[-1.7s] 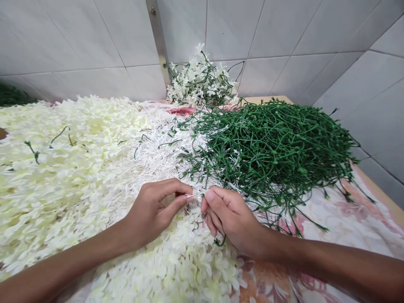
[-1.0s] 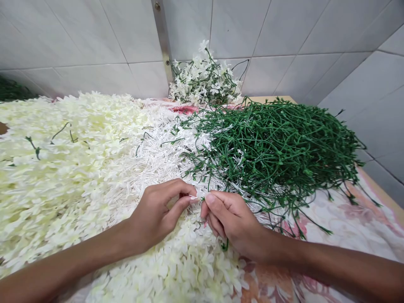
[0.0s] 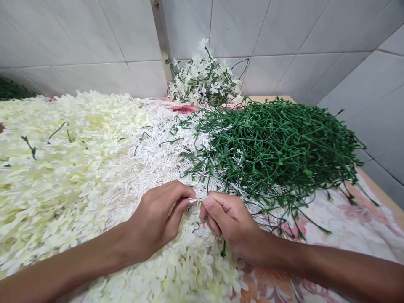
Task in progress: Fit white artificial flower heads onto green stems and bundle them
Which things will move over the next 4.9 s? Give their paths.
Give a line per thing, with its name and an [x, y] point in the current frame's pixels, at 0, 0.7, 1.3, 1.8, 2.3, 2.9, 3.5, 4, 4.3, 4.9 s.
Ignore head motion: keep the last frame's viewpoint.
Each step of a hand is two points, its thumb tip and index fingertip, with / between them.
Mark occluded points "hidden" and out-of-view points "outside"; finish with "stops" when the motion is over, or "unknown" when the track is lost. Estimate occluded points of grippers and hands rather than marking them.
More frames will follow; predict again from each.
green branched plastic stem: [223, 248] [224, 247] [222, 260] [224, 242] [222, 242] [224, 238] [218, 243] [223, 243] [229, 245] [232, 244]
white artificial flower head: [196, 200] [196, 203] [196, 204] [196, 195] [196, 201] [196, 197] [195, 201] [197, 200] [202, 194] [226, 189]
left hand: [186, 198]/[194, 203] [186, 199]/[193, 205] [189, 199]/[196, 205] [188, 194]/[193, 198] [188, 199]/[194, 203] [191, 196]/[194, 201] [192, 198]/[193, 204] [193, 198]/[196, 202] [189, 195]/[195, 189] [180, 184]/[184, 187]
right hand: [204, 197]/[204, 222] [201, 199]/[210, 225] [198, 206]/[209, 231] [205, 195]/[201, 212] [204, 197]/[209, 221] [204, 198]/[200, 215] [202, 202]/[208, 227] [204, 198]/[201, 215] [208, 193]/[204, 211] [231, 193]/[223, 210]

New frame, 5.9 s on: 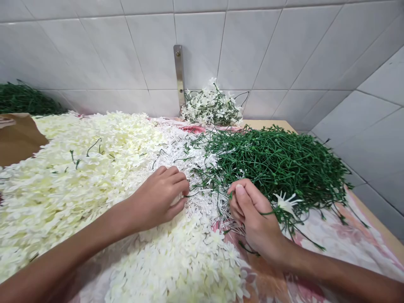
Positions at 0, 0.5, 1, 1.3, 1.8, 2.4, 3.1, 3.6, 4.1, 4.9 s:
green branched plastic stem: [260, 212] [257, 213] [261, 212] [258, 214] [246, 206] [205, 233] [246, 242] [240, 248] [235, 255] [235, 260]
white artificial flower head: [285, 204] [279, 199] [273, 193] [269, 200] [246, 192] [259, 211] [286, 250] [278, 262] [257, 293] [264, 296]
white artificial flower head: hidden hidden hidden hidden hidden hidden [226, 211] [209, 204] [211, 214] [206, 224]
left hand: [185, 197]/[184, 199] [194, 204]/[192, 203] [205, 228]/[201, 216] [202, 222]/[198, 225] [203, 210]/[200, 209] [190, 196]/[186, 197] [197, 192]/[193, 200] [201, 208]/[201, 211] [201, 218]/[205, 221] [209, 222]/[204, 212]
right hand: [236, 185]/[232, 199] [228, 188]/[223, 198] [229, 189]/[226, 202] [226, 195]/[225, 202] [216, 208]/[217, 216] [218, 224]/[212, 231] [223, 211]/[215, 210] [220, 219]/[211, 228] [222, 230]/[210, 224] [222, 233]/[210, 239]

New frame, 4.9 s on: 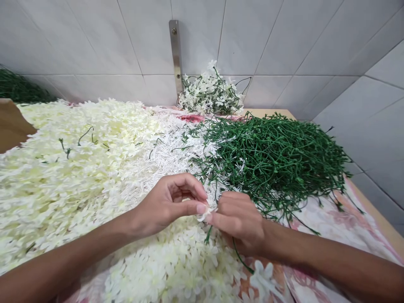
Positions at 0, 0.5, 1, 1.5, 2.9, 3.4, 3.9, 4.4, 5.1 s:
green branched plastic stem: [235, 246] [237, 230] [241, 217] [239, 196] [224, 196] [229, 194] [222, 194] [218, 195] [212, 198]
white artificial flower head: [264, 280] [266, 222] [262, 197] [248, 176] [227, 176] [228, 173] [218, 177] [215, 180] [211, 184]
white artificial flower head: [205, 212] [206, 200] [202, 196] [207, 195] [199, 190] [200, 191] [198, 191] [198, 193] [198, 197]
left hand: [208, 210]/[203, 200] [199, 198]/[200, 198] [196, 193]/[197, 189] [199, 201]/[209, 190] [197, 187]/[195, 194] [195, 187]/[195, 191] [192, 188]/[198, 191] [194, 191]/[197, 195] [194, 193]/[198, 199]
right hand: [222, 220]/[209, 226] [206, 203]/[200, 195] [208, 197]/[209, 205] [210, 182]/[219, 214] [203, 193]/[206, 206] [207, 193]/[205, 201] [209, 194]/[203, 199] [209, 196]/[204, 202] [208, 200]/[211, 211]

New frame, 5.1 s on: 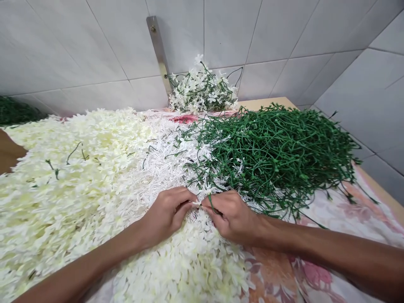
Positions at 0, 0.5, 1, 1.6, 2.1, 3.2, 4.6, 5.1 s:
green branched plastic stem: [211, 204] [219, 200] [216, 198] [212, 199] [231, 197] [272, 51] hidden hidden
white artificial flower head: [208, 189] [215, 182] [214, 182] [210, 184] [232, 178] [297, 24] hidden hidden
white artificial flower head: [196, 205] [192, 197] [193, 199] [193, 198] [192, 198] [244, 48] hidden hidden
thin green plastic stem: hidden hidden hidden hidden hidden hidden [207, 112] [235, 29]
left hand: [192, 201]/[196, 206] [193, 194]/[193, 203] [193, 196]/[193, 203] [193, 196]/[194, 203] [188, 200]/[191, 188] [165, 191]/[174, 184] unknown
right hand: [207, 207]/[211, 218] [204, 199]/[199, 201] [204, 201]/[201, 210] [203, 203]/[203, 214] [206, 198]/[205, 204] [246, 56]/[244, 65] [207, 114]/[212, 116] [241, 25]/[254, 29]

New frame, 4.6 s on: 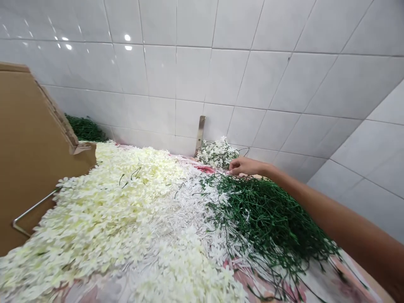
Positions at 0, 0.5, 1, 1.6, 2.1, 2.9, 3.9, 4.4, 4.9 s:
thin green plastic stem: [226, 172] [248, 142] [268, 174] [239, 221] [237, 209] [257, 208] [212, 216] [194, 219] [188, 243]
right hand: [227, 173]/[229, 175] [251, 142]/[257, 145] [273, 174]/[275, 173] [238, 216]/[240, 219] [239, 209]/[238, 213] [244, 212]/[249, 211] [184, 230]/[183, 233] [185, 222]/[186, 228] [178, 223]/[180, 230]

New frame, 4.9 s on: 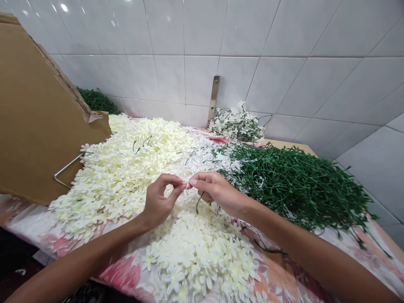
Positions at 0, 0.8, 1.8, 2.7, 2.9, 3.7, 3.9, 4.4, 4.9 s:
thin green plastic stem: [199, 200] [197, 188] [209, 161] [263, 125] [258, 125] [255, 129] [256, 127] [255, 130] [259, 130]
white artificial flower head: [187, 184] [187, 187] [187, 172] [257, 132] [245, 117] [243, 123] [246, 124] [248, 125] [253, 125]
left hand: [184, 186]/[181, 183] [184, 188]/[180, 185] [188, 170]/[182, 171] [252, 136]/[250, 135] [240, 121]/[239, 118] [243, 126]/[241, 123] [244, 127]/[244, 120] [243, 128]/[243, 130] [250, 128]/[248, 132]
right hand: [189, 182]/[191, 189] [188, 189]/[190, 192] [211, 163]/[209, 164] [266, 132]/[250, 144] [265, 132]/[246, 140] [264, 126]/[251, 140] [265, 126]/[251, 137] [260, 130]/[249, 139] [262, 129]/[255, 140]

